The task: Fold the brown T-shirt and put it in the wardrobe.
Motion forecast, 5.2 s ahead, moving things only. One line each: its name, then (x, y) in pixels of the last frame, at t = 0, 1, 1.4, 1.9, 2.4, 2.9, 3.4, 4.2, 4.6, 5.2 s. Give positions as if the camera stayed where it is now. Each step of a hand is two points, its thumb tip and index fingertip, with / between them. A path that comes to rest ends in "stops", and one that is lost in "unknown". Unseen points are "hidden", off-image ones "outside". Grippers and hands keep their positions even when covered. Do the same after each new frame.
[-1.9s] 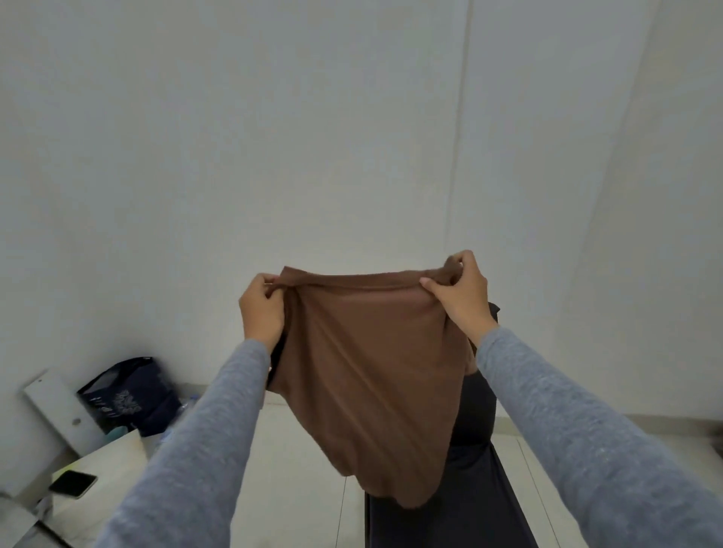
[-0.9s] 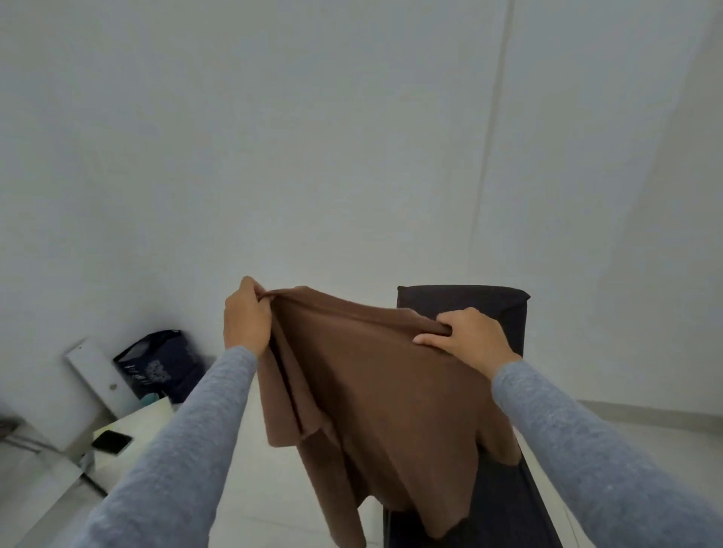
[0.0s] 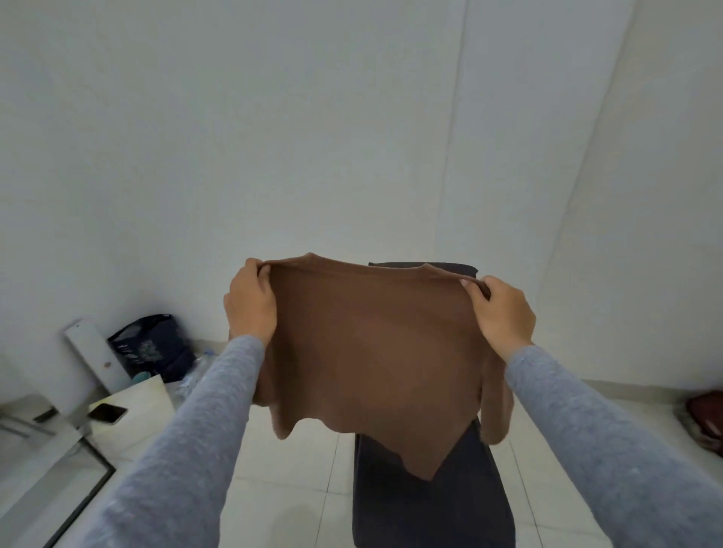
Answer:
brown T-shirt: (378, 350) outside outside (444, 456) (431, 418) (425, 433) (425, 436) (427, 447) (420, 451) (416, 453)
left hand: (262, 266)/(265, 273) (330, 536)/(341, 524) (337, 488)/(349, 482) (355, 408)/(362, 409) (362, 370)/(364, 374) (361, 387)/(360, 393) (396, 411)/(394, 410) (402, 431)/(406, 422) (384, 429)/(392, 424) (377, 420)/(380, 415)
right hand: (470, 277)/(477, 300) outside (590, 506)/(584, 514) (536, 415)/(531, 422) (484, 367)/(483, 374) (465, 383)/(468, 391) (446, 410)/(446, 404) (452, 448)/(461, 448) (415, 468)/(427, 477) (381, 494)/(398, 529)

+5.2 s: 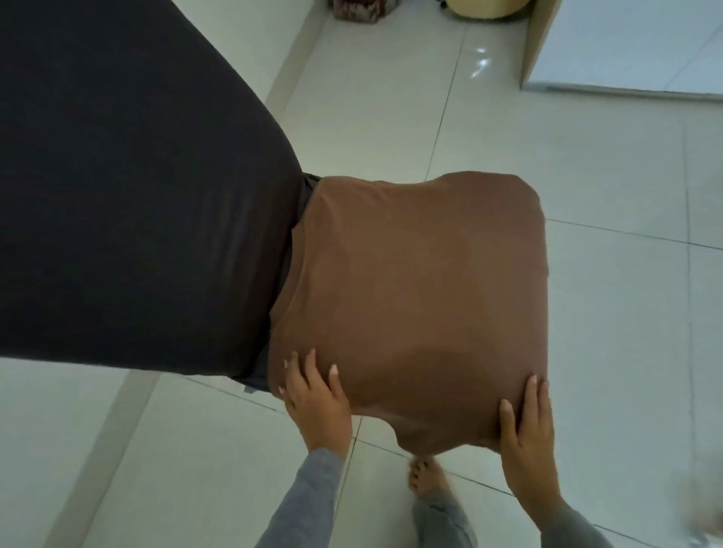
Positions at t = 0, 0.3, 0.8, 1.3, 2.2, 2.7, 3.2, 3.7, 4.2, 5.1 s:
brown T-shirt: (416, 305) (413, 311) (413, 317) (409, 342) (422, 271) (420, 267) (418, 270) (418, 265) (409, 264) (426, 264)
left hand: (331, 367)/(314, 356) (324, 382)/(271, 383) (337, 425)/(333, 408) (288, 438)/(294, 433) (296, 274)/(306, 271) (345, 305)/(331, 285) (343, 317)/(315, 292) (335, 260)/(327, 270) (337, 280)/(334, 264) (422, 181)/(428, 177)
right hand: (505, 400)/(536, 372) (527, 435)/(498, 444) (516, 458)/(503, 441) (531, 485)/(532, 481) (605, 334)/(598, 340) (486, 320)/(498, 298) (525, 324)/(547, 313) (413, 292)/(422, 296) (424, 306)/(436, 286) (455, 177)/(453, 193)

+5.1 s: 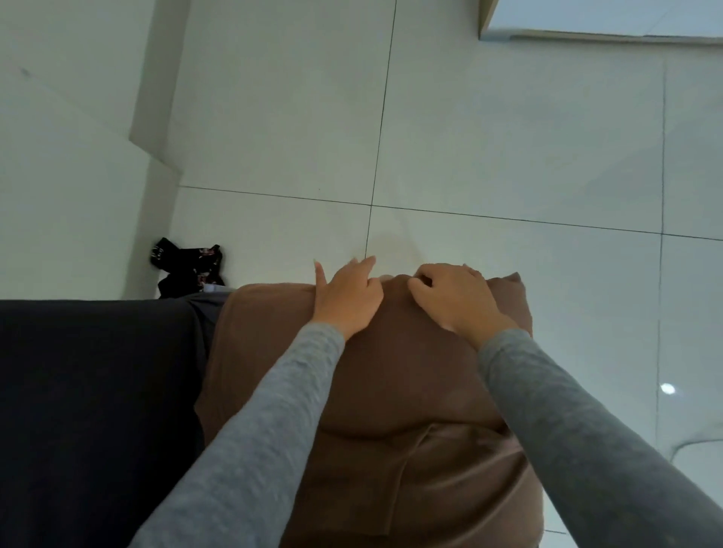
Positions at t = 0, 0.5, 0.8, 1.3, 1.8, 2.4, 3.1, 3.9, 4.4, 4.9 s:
brown T-shirt: (390, 412) (400, 404) (403, 408) (399, 400) (388, 406) (387, 457) (377, 474) (366, 486) (370, 481) (357, 516)
left hand: (370, 275)/(377, 255) (391, 287)/(411, 284) (400, 291)/(403, 279) (394, 266)/(360, 273) (321, 266)/(323, 266) (276, 342)/(269, 337) (253, 547)/(252, 528) outside outside (224, 535)/(237, 514)
right hand: (414, 275)/(414, 288) (438, 282)/(434, 284) (448, 286)/(464, 291) (501, 299)/(508, 303) (562, 332)/(556, 324) (612, 402)/(618, 389) (401, 524)/(408, 491) outside/(337, 531) (338, 521)/(351, 532) (368, 524)/(367, 533)

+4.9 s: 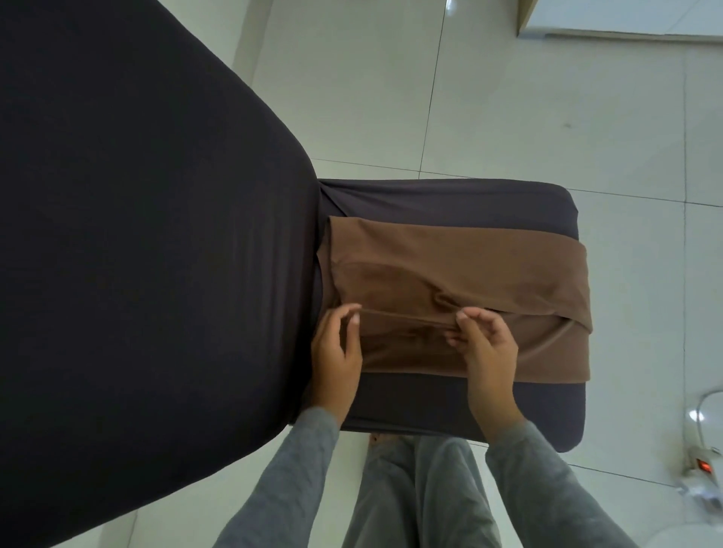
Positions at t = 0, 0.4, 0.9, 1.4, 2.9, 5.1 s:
brown T-shirt: (456, 301) (447, 298) (450, 302) (472, 301) (505, 330) (496, 266)
left hand: (354, 317)/(361, 308) (370, 240)/(363, 217) (383, 291)/(363, 257) (501, 327)/(472, 289) (580, 275)/(565, 261) (504, 211)/(522, 207)
right hand: (461, 315)/(464, 312) (451, 273)/(464, 244) (484, 313)/(498, 281) (598, 313)/(599, 299) (590, 322)/(595, 324) unknown

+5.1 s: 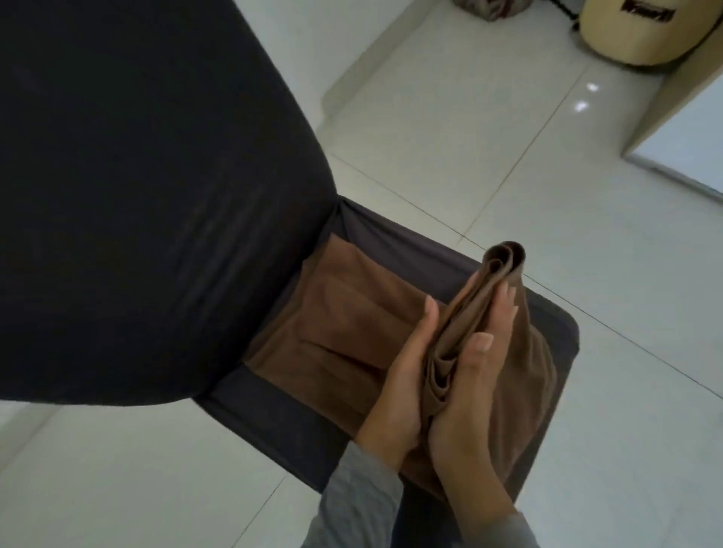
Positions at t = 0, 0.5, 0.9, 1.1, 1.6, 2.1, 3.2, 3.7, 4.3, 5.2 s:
brown T-shirt: (424, 356) (371, 359) (380, 350) (383, 351) (382, 357) (380, 357) (378, 355) (371, 355) (373, 354) (376, 358)
left hand: (448, 306)/(484, 312) (320, 320)/(292, 316) (323, 358)/(281, 346) (300, 357)/(276, 366) (290, 358)/(277, 360) (275, 374)/(282, 367) (311, 340)/(270, 333) (329, 402)/(335, 416) (344, 437)/(341, 443) (432, 475)/(382, 464)

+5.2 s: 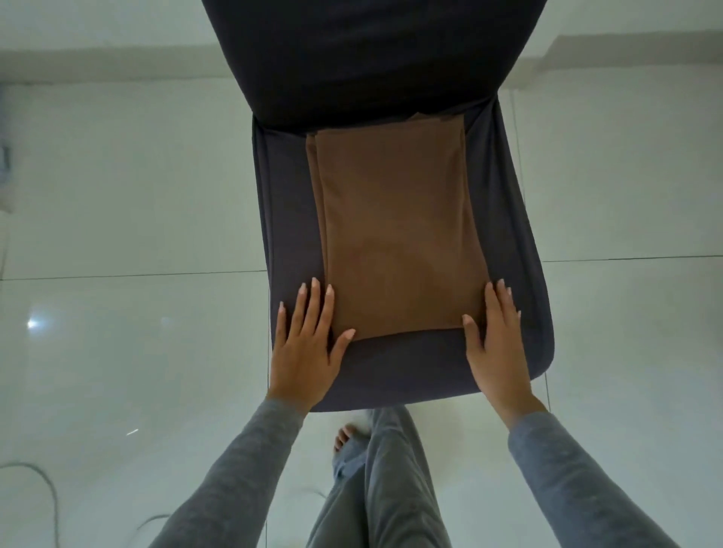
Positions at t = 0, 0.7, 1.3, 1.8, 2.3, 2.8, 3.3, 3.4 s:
brown T-shirt: (395, 226) (416, 159) outside hidden hidden hidden hidden hidden
left hand: (348, 329)/(324, 293) (426, 210)/(420, 186) unknown
right hand: (468, 311)/(488, 285) (491, 180)/(481, 171) outside unknown

